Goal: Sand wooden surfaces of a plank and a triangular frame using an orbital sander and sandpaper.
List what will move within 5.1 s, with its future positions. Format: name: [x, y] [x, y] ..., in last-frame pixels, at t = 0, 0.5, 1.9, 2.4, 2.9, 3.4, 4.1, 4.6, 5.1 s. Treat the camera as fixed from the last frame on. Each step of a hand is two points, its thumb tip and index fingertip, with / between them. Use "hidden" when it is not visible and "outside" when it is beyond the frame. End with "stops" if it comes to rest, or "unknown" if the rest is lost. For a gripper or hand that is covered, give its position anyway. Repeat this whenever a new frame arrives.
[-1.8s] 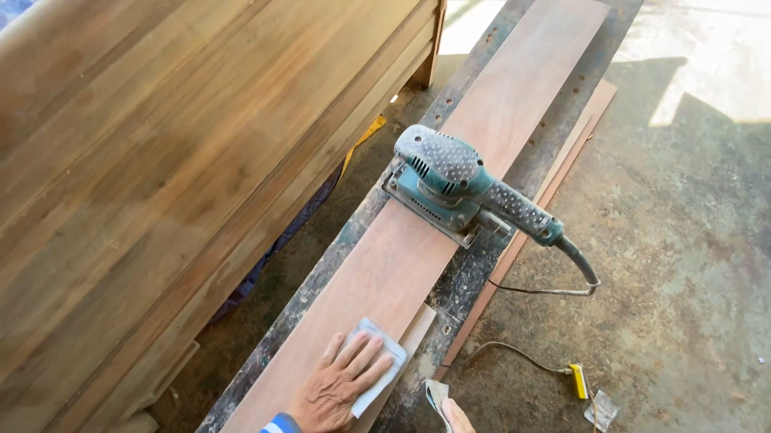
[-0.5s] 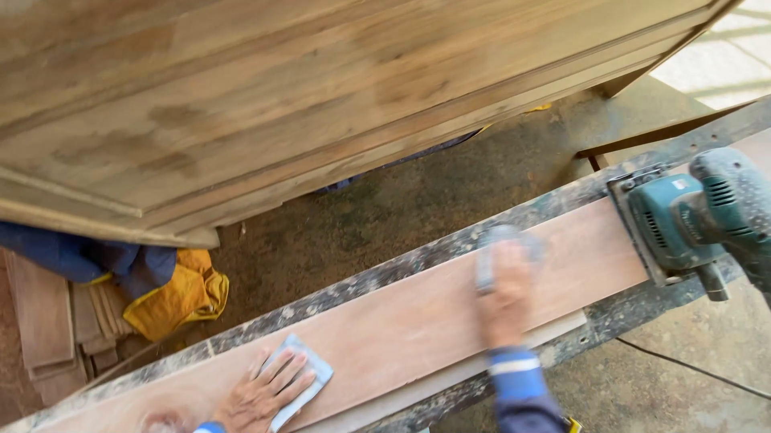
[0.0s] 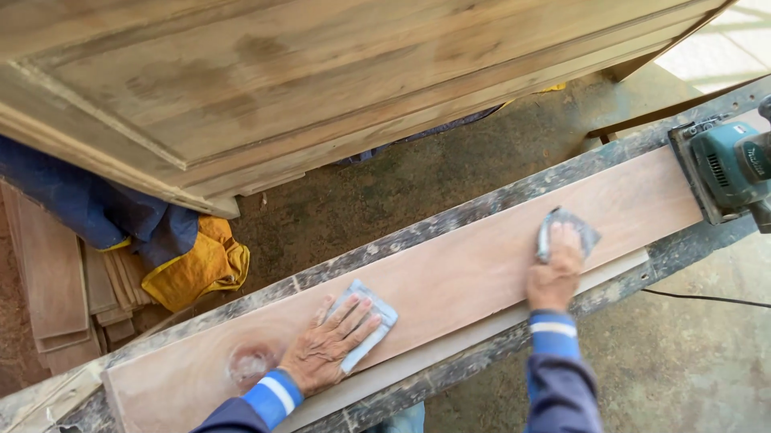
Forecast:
folded pale blue sandpaper: [363, 325] [320, 334] [538, 231] [510, 241] [470, 257] [401, 270] [216, 397] stops
worn gray-blue sandpaper: [566, 236] [515, 278] [591, 236] [602, 231] [605, 233] [613, 234] [509, 269] [415, 279] [377, 375]
left hand: [359, 352]/[377, 318] [324, 360]/[337, 326] [528, 259]/[553, 230] [504, 268]/[527, 236] [469, 274]/[489, 244] [397, 296]/[411, 262] [229, 427]/[229, 388] stops
right hand: [531, 250]/[539, 227] [502, 295]/[500, 271] [586, 259]/[583, 223] [591, 252]/[590, 220] [593, 252]/[593, 220] [593, 252]/[600, 223] [466, 286]/[475, 260] [404, 298]/[402, 270] [387, 387]/[364, 363]

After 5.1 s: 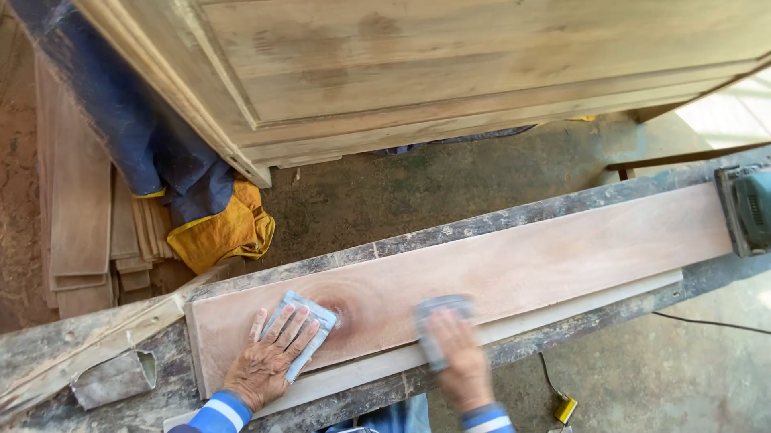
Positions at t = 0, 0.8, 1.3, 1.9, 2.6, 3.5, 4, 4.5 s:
folded pale blue sandpaper: [300, 330] [456, 284] [414, 267] [285, 367] [285, 366] [289, 362] [285, 363] [280, 364]
worn gray-blue sandpaper: [442, 327] [603, 258] [613, 203] [272, 295] [223, 306] [277, 311] [299, 303] [291, 287]
left hand: [306, 357]/[317, 321] [454, 309]/[471, 284] [435, 291]/[421, 254] [310, 358]/[273, 354] [313, 361]/[269, 363] [315, 358]/[273, 361] [315, 365]/[267, 364] [306, 360]/[263, 363]
right hand: [448, 339]/[432, 315] [590, 274]/[589, 248] [574, 280]/[562, 261] [298, 309]/[258, 308] [255, 318]/[220, 322] [295, 323]/[258, 326] [314, 317]/[285, 316] [312, 283]/[279, 288]

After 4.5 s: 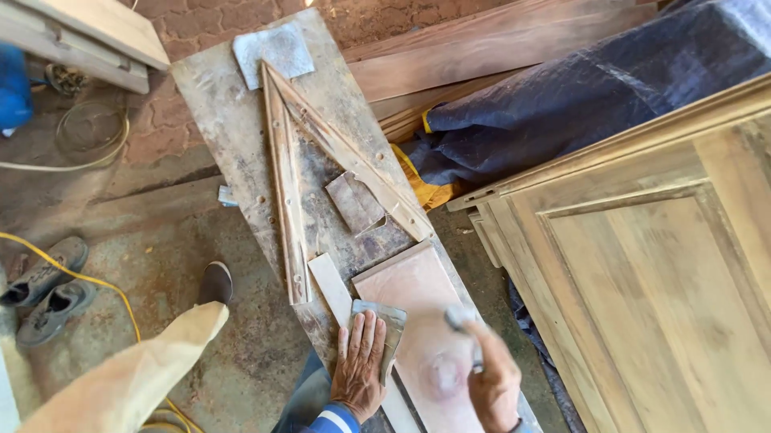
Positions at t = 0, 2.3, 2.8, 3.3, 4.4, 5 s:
folded pale blue sandpaper: [378, 336] [510, 360] [494, 357] [417, 325] [401, 301] [399, 303]
worn gray-blue sandpaper: [464, 331] outside hidden hidden outside outside
left hand: [387, 359]/[379, 322] [496, 399]/[515, 366] [497, 399]/[510, 366] [434, 355]/[433, 320] [415, 326]/[409, 289] [413, 325]/[407, 290]
right hand: [473, 350]/[462, 322] outside unknown

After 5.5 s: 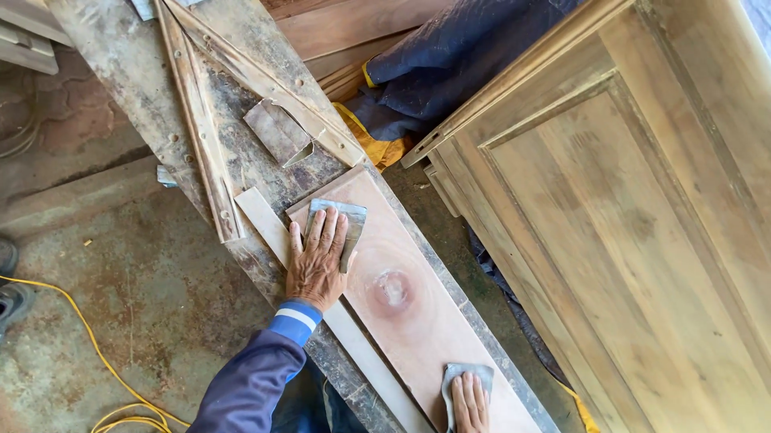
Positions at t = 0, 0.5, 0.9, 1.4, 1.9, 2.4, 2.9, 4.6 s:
folded pale blue sandpaper: [336, 229] [338, 231] [340, 230] [338, 227] [339, 228] [339, 226] [338, 228] [355, 258]
worn gray-blue sandpaper: [466, 388] [445, 371] [384, 297] [385, 326] [422, 373] [465, 428] [476, 394] outside
left hand: [353, 251]/[342, 216] [355, 250]/[343, 215] [355, 252]/[344, 216] [356, 250]/[344, 214] [357, 249]/[345, 214] [356, 249]/[345, 214] [377, 256]/[363, 222] [381, 280]/[374, 245]
right hand: [449, 397]/[454, 370] [429, 377]/[433, 355] [387, 324]/[382, 294] [387, 348]/[379, 321] [414, 388]/[411, 365] outside/[451, 416] [459, 406]/[467, 380] outside/[519, 419]

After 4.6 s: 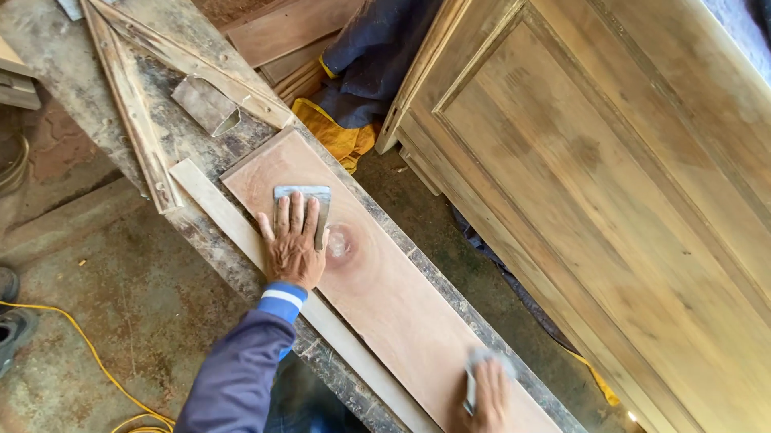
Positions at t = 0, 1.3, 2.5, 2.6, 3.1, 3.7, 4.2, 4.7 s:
folded pale blue sandpaper: [302, 212] [315, 209] [311, 208] [314, 208] [292, 213] [192, 194] [255, 152] [284, 151]
worn gray-blue sandpaper: [488, 374] [387, 236] [363, 227] [405, 299] [348, 216] [283, 205] [298, 204] [328, 265]
left hand: [330, 232]/[320, 199] [329, 233]/[323, 199] [326, 233]/[320, 200] [327, 233]/[320, 199] [305, 236]/[290, 205] [189, 208]/[195, 194] [262, 163]/[247, 128] [303, 184]/[296, 145]
right hand: [472, 379]/[478, 358] [389, 259]/[380, 226] [364, 258]/[358, 225] [397, 315]/[393, 286] [342, 245]/[336, 211] [294, 238]/[267, 198] [299, 242]/[291, 197] [324, 306]/[324, 262]

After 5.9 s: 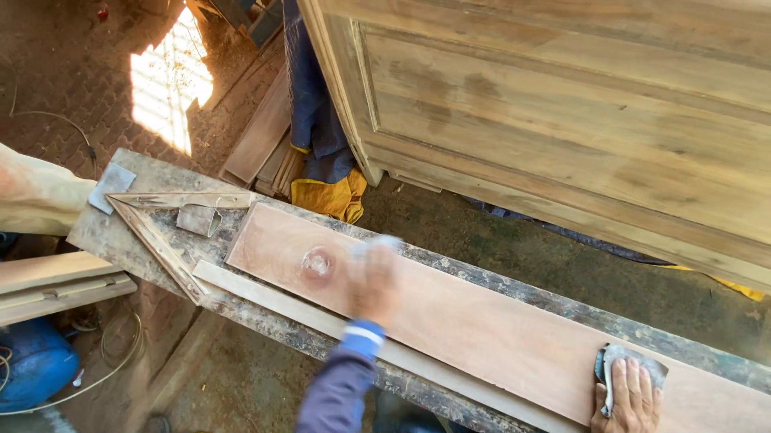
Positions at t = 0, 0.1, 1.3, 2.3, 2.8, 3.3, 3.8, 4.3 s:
folded pale blue sandpaper: [378, 253] [298, 256] [291, 256] [214, 245] [212, 242] [217, 249] [207, 242] [210, 256]
worn gray-blue sandpaper: [628, 374] [625, 372] [507, 325] [259, 224] [285, 236] [377, 303] [246, 261] [276, 244]
left hand: [391, 281]/[387, 252] [346, 259]/[322, 239] [323, 267]/[303, 246] [234, 259]/[219, 237] [233, 260]/[215, 237] [232, 258]/[214, 236] [213, 259]/[202, 239] [217, 264]/[207, 245]
right hand: [602, 383]/[620, 365] [596, 381]/[618, 364] [483, 336]/[506, 314] [250, 245]/[258, 216] [266, 251]/[284, 227] [355, 321]/[367, 289] [260, 292]/[238, 261] [275, 264]/[272, 236]

